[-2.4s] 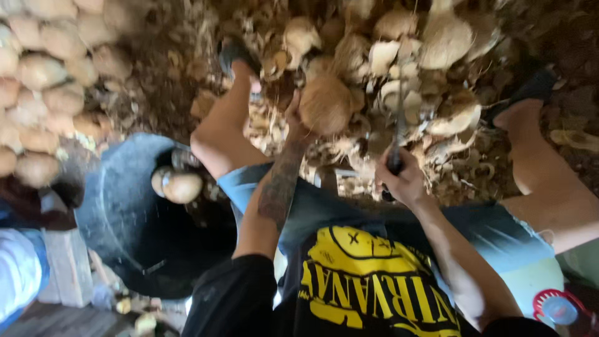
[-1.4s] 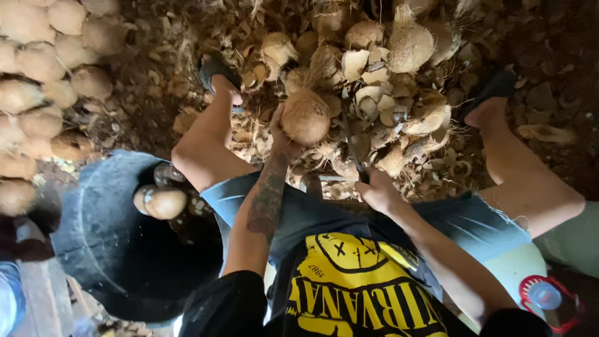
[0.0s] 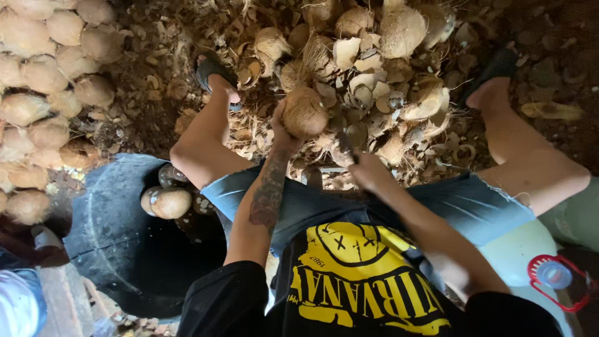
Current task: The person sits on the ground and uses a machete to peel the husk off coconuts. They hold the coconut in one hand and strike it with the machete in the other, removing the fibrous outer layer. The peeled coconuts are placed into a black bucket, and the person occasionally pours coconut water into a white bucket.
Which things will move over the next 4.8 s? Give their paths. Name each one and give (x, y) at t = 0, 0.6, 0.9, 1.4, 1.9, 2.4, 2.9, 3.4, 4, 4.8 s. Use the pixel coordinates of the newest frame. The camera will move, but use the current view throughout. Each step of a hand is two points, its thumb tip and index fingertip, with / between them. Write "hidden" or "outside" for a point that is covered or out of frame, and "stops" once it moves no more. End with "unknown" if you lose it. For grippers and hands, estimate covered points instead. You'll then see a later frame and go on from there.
machete: (344, 140) (349, 145) (386, 183) (409, 184) (421, 171) (409, 148) (341, 141) (358, 138) (366, 144) (442, 128)
right hand: (349, 183)/(354, 182) (357, 179)/(360, 182) (354, 176)/(359, 174) (361, 180)/(366, 186) (358, 182)/(361, 189) (364, 187)/(363, 190) (353, 189)/(363, 195) (358, 182)/(364, 182) (364, 186)/(366, 190) (376, 168)/(374, 183)

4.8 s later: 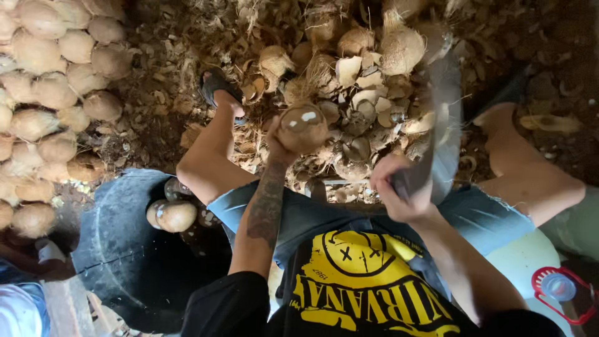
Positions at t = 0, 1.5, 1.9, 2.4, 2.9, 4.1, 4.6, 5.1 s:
machete: (440, 140) (334, 148) (443, 170) (343, 157) (366, 160) (363, 156) (354, 160) (352, 158)
left hand: (276, 118)/(295, 116) (292, 116)/(308, 116) (287, 121)/(299, 114) (278, 116)/(299, 108) (273, 116)/(298, 105) (273, 115)/(295, 107) (281, 117)/(302, 116) (273, 119)/(296, 109)
right hand: (377, 179)/(375, 193) (356, 188)/(362, 193) (360, 184)/(365, 185) (356, 208)/(365, 217) (363, 189)/(369, 193) (360, 187)/(367, 194) (359, 195)/(366, 199) (355, 196)/(366, 203)

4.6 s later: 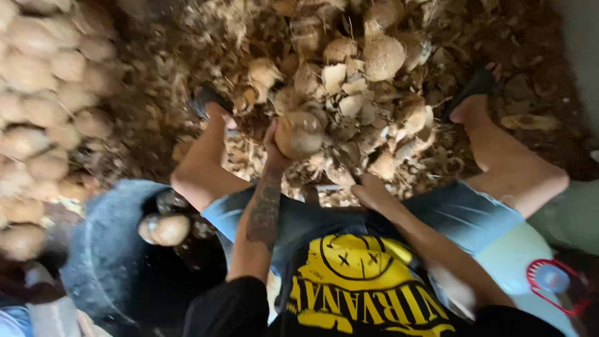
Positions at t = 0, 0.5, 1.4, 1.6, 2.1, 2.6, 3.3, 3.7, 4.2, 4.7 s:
machete: (346, 163) (344, 160) (411, 140) (332, 160) (416, 229) (372, 112) (393, 200) (371, 147) (365, 150) (329, 155)
left hand: (274, 121)/(295, 120) (266, 124)/(288, 114) (270, 122)/(291, 116) (270, 123)/(288, 115) (270, 120)/(291, 115) (262, 123)/(283, 119) (272, 127)/(285, 123) stops
right hand: (352, 197)/(359, 201) (348, 198)/(359, 205) (357, 184)/(359, 181) (343, 190)/(345, 189) (355, 202)/(356, 200) (356, 177)/(363, 183) (343, 189)/(344, 187) (359, 182)/(365, 186) (362, 175)/(367, 181) (347, 203)/(351, 209)

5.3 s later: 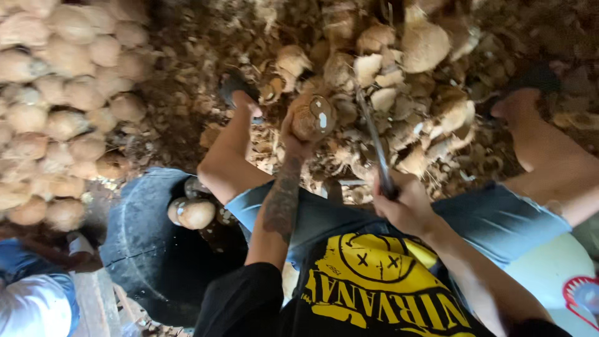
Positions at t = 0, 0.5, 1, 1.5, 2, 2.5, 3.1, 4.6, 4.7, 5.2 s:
brown coconut: (312, 117) (333, 117) (324, 125) (327, 125) (321, 132) (321, 124) (321, 127) (331, 130) (329, 124) (324, 130)
machete: (374, 140) (375, 156) (381, 157) (407, 142) (387, 150) (390, 154) (384, 161) (368, 161) (380, 159) (388, 162)
left hand: (288, 107)/(307, 103) (308, 116)/(317, 126) (295, 117)/(315, 115) (293, 115)/(315, 113) (296, 113)/(320, 106) (296, 117)/(311, 111) (299, 115)/(318, 109) (304, 113)/(325, 112) (304, 115)/(325, 114) (296, 116)/(315, 110)
right hand: (367, 197)/(376, 208) (372, 195)/(383, 213) (379, 193)/(384, 196) (387, 184)/(392, 197) (385, 183)/(392, 194) (383, 184)/(385, 186) (379, 188)/(388, 196) (372, 196)/(379, 200) (379, 193)/(384, 201) (386, 184)/(389, 193)

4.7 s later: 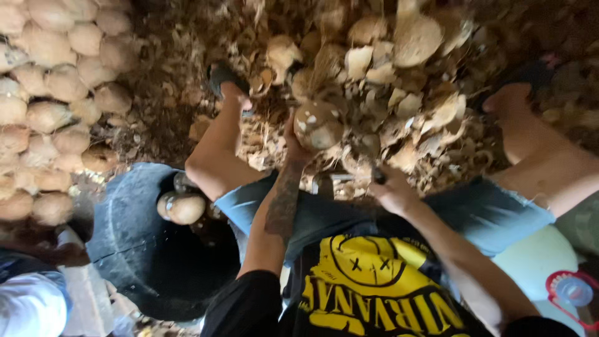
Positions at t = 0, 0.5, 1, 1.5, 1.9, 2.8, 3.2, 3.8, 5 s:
machete: (369, 161) (377, 164) (362, 164) (342, 151) (404, 195) (438, 206) (433, 146) (423, 187) (355, 149)
left hand: (292, 117)/(313, 116) (284, 117)/(304, 111) (282, 117)/(306, 113) (292, 115)/(307, 116) (284, 115)/(305, 112) (305, 101)/(313, 102) (302, 105)/(312, 105) (303, 102)/(304, 104) (293, 111)/(309, 110)
right hand: (367, 195)/(372, 203) (375, 186)/(378, 195) (356, 194)/(366, 202) (353, 198)/(361, 197) (366, 198)/(370, 194) (390, 218)/(399, 212) (407, 184)/(404, 182) (365, 191)/(366, 194) (363, 187)/(363, 182)

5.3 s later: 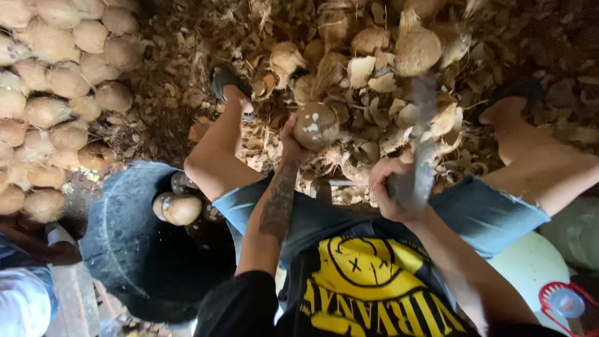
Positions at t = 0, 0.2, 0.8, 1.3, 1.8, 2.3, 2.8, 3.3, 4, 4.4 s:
machete: (421, 150) (349, 154) (362, 161) (488, 196) (388, 151) (369, 162) (370, 170) (438, 166) (401, 195) (404, 170)
right hand: (394, 180)/(389, 177) (359, 191)/(360, 184) (361, 193)/(366, 201) (373, 220)/(381, 223) (367, 175)/(375, 196) (367, 194)/(369, 190) (364, 200)/(365, 197) (374, 225)/(378, 224) (355, 202)/(358, 198) (360, 189)/(363, 196)

